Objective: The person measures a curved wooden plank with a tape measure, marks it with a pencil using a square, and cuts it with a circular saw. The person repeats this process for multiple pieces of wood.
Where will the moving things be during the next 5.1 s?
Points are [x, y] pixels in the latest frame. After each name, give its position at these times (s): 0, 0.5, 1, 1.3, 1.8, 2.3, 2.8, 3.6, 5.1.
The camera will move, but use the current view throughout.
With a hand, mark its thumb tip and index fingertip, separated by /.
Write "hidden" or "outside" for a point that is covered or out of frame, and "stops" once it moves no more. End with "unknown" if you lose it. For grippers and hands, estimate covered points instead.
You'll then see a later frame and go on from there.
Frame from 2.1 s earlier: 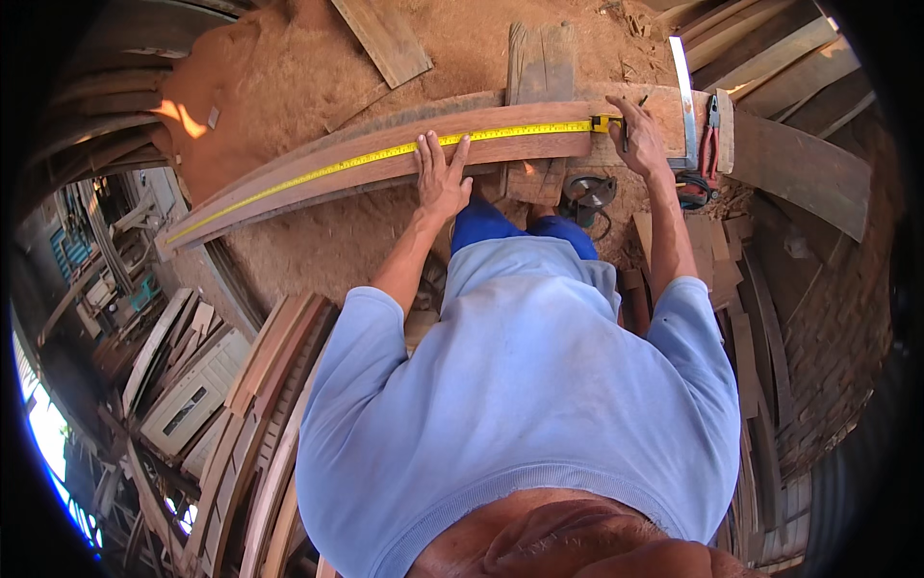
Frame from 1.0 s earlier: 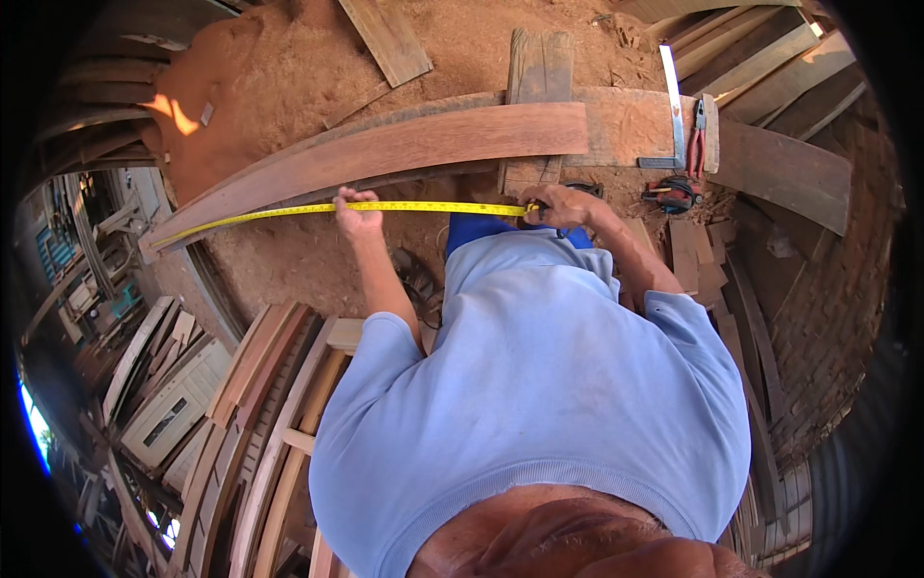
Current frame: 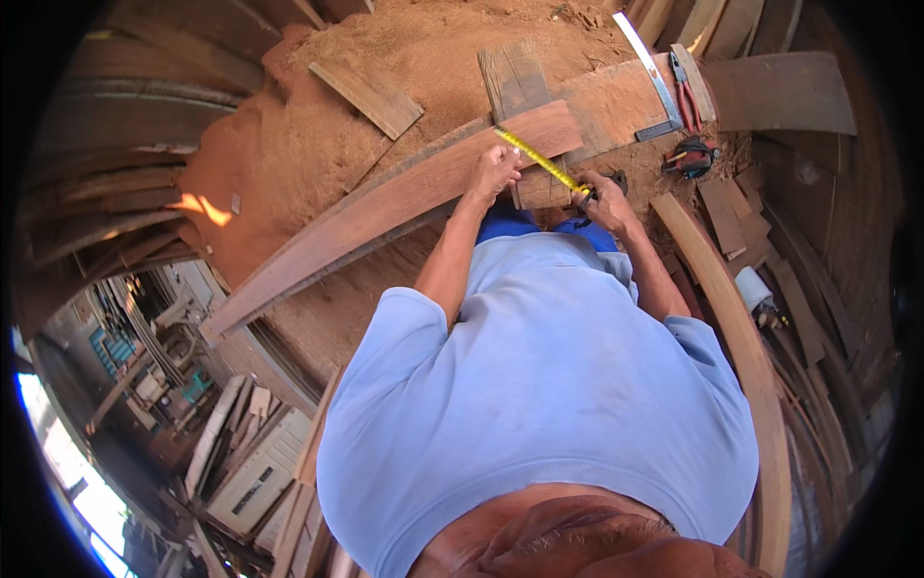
long reddish wooden plank: [387, 210] [387, 210] [387, 210] [387, 210] [483, 165] [400, 193] stops
yellow tape measure: [585, 194] [602, 194] [591, 199] [590, 199] [613, 177] [610, 124] stops
metal try square: [654, 79] [654, 79] [654, 79] [654, 79] [654, 79] [654, 79] [661, 85] [546, 110] [548, 90]
dark pencil: hidden hidden hidden hidden hidden hidden hidden [578, 170] [600, 166]
left hand: [517, 151]/[516, 155] [539, 100]/[538, 95] [553, 106]/[548, 105] [552, 106]/[549, 104] [534, 126]/[529, 108] [525, 134]/[514, 122] [524, 131]/[517, 116] [545, 193]/[550, 132] [545, 181]/[568, 149]
right hand: [573, 195]/[576, 182] [595, 194]/[610, 182] [582, 199]/[600, 187] [581, 200]/[599, 187] [603, 173]/[623, 165] [648, 139]/[668, 137] [659, 128]/[675, 144] [557, 170]/[558, 168] [586, 165]/[587, 168]

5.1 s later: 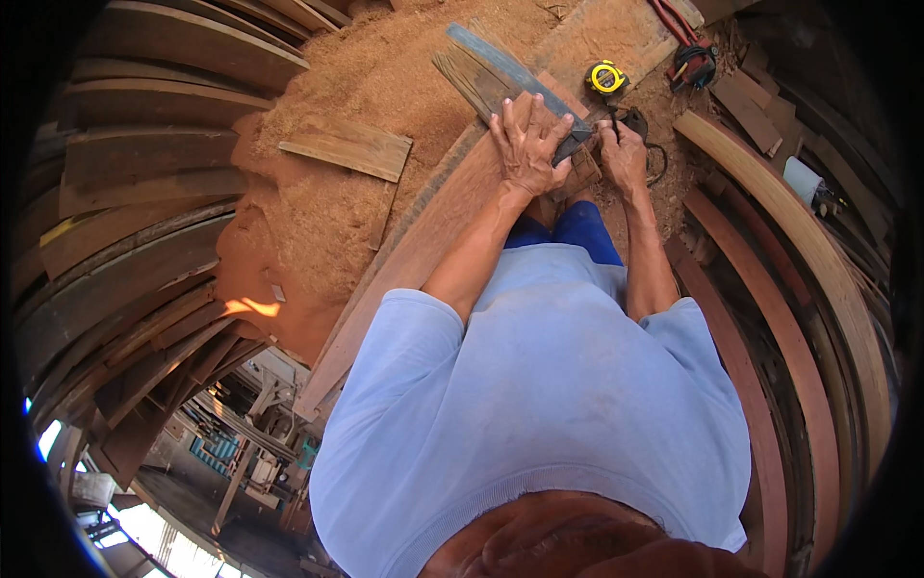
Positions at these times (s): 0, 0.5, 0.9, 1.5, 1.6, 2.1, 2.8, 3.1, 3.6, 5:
metal try square: [523, 79] [515, 75] [515, 76] [516, 75] [516, 74] [516, 73] [513, 72] [512, 72] [515, 73] [664, 8]
dark pencil: [614, 123] [585, 93] [581, 81] [581, 84] [576, 85] [602, 118] [573, 95] [574, 97] [612, 123] [695, 46]
left hand: [565, 163]/[573, 120] [564, 163]/[573, 120] [566, 163]/[573, 121] [567, 163]/[574, 119] [565, 163]/[572, 120] [567, 162]/[574, 121] [563, 162]/[570, 122] [564, 163]/[571, 122] [565, 163]/[572, 121] [516, 141]/[484, 138]
right hand: [599, 129]/[601, 129] [578, 96]/[574, 82] [578, 83]/[574, 71] [578, 84]/[573, 75] [572, 87]/[567, 78] [600, 118]/[599, 111] [570, 96]/[561, 86] [574, 98]/[565, 89] [604, 121]/[602, 117] [678, 41]/[672, 45]

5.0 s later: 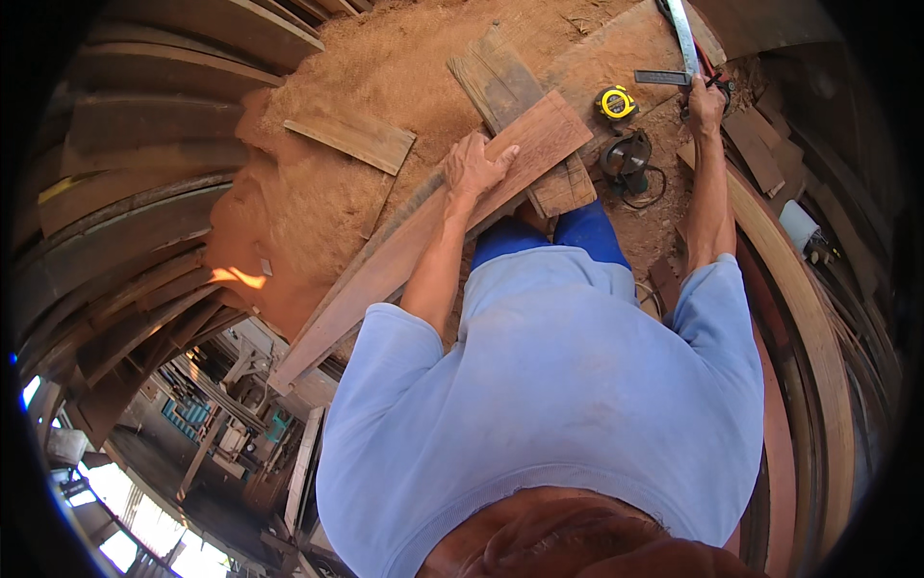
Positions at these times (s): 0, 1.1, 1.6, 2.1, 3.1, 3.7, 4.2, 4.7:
long reddish wooden plank: [404, 246] [387, 254] [424, 240] [426, 237] [384, 261] [384, 237] stops
metal try square: [686, 40] [657, 20] stops
dark pencil: [710, 82] [618, 84] stops
thick weathered wood block: [502, 95] [502, 95] [493, 98] [464, 134] [453, 128] stops
wooden saw guide with handle: [352, 142] [352, 142] [352, 142] [352, 142] [353, 129] [316, 118] [477, 126] [347, 148]
left hand: [517, 153]/[485, 145] [506, 144]/[480, 145] [474, 173]/[455, 174] [479, 163]/[451, 166] [388, 196]/[379, 183] [401, 193]/[392, 195] [488, 238]/[478, 220] [383, 207]/[362, 193]
right hand: [694, 73]/[687, 76] [634, 136]/[649, 133] [574, 180]/[572, 173] [588, 179]/[606, 167] [574, 134]/[593, 111] [590, 138]/[613, 116] [566, 174]/[568, 157] [603, 116]/[610, 76]

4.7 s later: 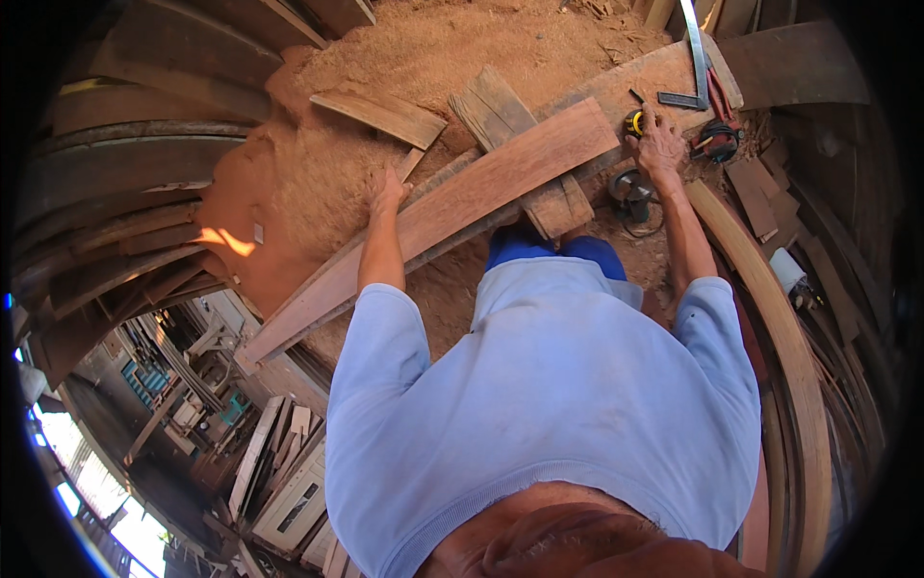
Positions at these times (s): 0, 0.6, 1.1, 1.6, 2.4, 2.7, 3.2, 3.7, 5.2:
yellow tape measure: [635, 124] [587, 198] [489, 243] [450, 258] [456, 259] [479, 258] [446, 251] [452, 244] [638, 123]
left hand: [404, 181]/[386, 163] [543, 211]/[546, 202] [485, 232]/[501, 219] [458, 243]/[464, 237] [402, 266]/[409, 262] [337, 323]/[341, 320] [365, 276]/[368, 271] [336, 295]/[337, 291] [393, 236]/[395, 232]
right hand: [631, 138]/[645, 105] [593, 188]/[583, 172] [496, 250]/[495, 214] [463, 263]/[453, 235] [464, 255]/[456, 241] [519, 221]/[509, 212] [458, 245]/[451, 228] [464, 242]/[456, 226] [641, 134]/[623, 107]

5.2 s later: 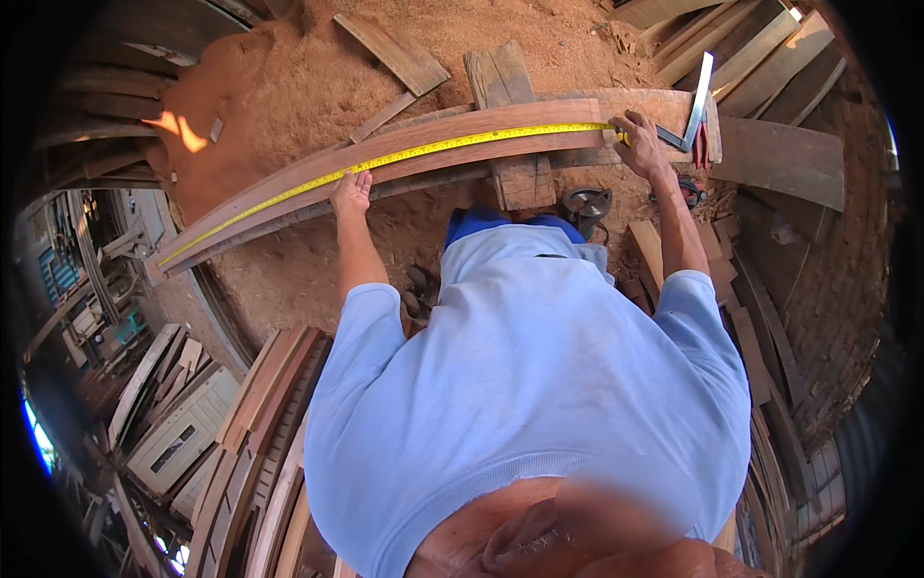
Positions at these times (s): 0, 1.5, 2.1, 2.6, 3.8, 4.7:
yellow tape measure: [624, 134] [566, 216] [594, 180] [627, 130] stops
wooden saw guide with handle: [396, 55] [396, 55] [396, 55] [395, 57] [515, 84] [538, 84]
left hand: [347, 170]/[350, 168] [355, 189]/[362, 187] [461, 169]/[462, 167] [416, 116]/[405, 101] [480, 162]/[477, 144] [498, 179]/[527, 160]
right hand: [621, 146]/[613, 119] [563, 224]/[553, 210] [594, 186]/[588, 167] [623, 130]/[641, 121] [539, 147]/[539, 144] [562, 153]/[560, 151]

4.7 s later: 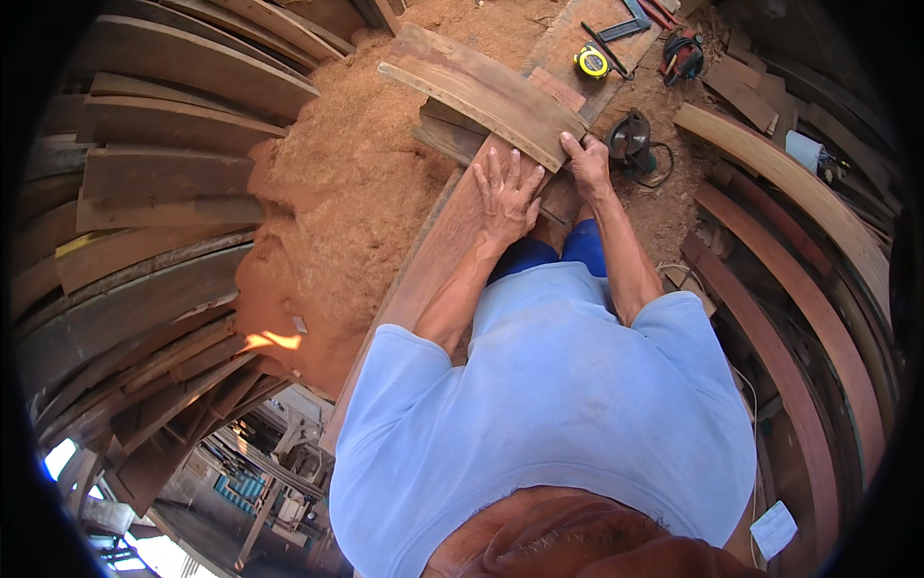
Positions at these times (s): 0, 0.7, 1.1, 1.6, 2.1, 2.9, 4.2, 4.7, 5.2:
teal circular saw: [631, 143] [631, 143] [631, 143] [631, 143] [631, 143] [631, 143] [654, 145] [705, 217] [683, 207]
left hand: [535, 203]/[542, 169] [537, 200]/[542, 165] [538, 200]/[542, 164] [534, 200]/[542, 165] [535, 197]/[542, 163] [521, 200]/[527, 168] [516, 210]/[518, 185] [524, 198]/[531, 167] [531, 191]/[535, 162]
right hand: [562, 134]/[560, 131] [563, 132]/[559, 130] [563, 132]/[560, 131] [561, 128]/[558, 130] [561, 126]/[560, 128] [618, 198]/[619, 205] [639, 155]/[640, 152] [698, 218]/[701, 220] [683, 224]/[686, 207]

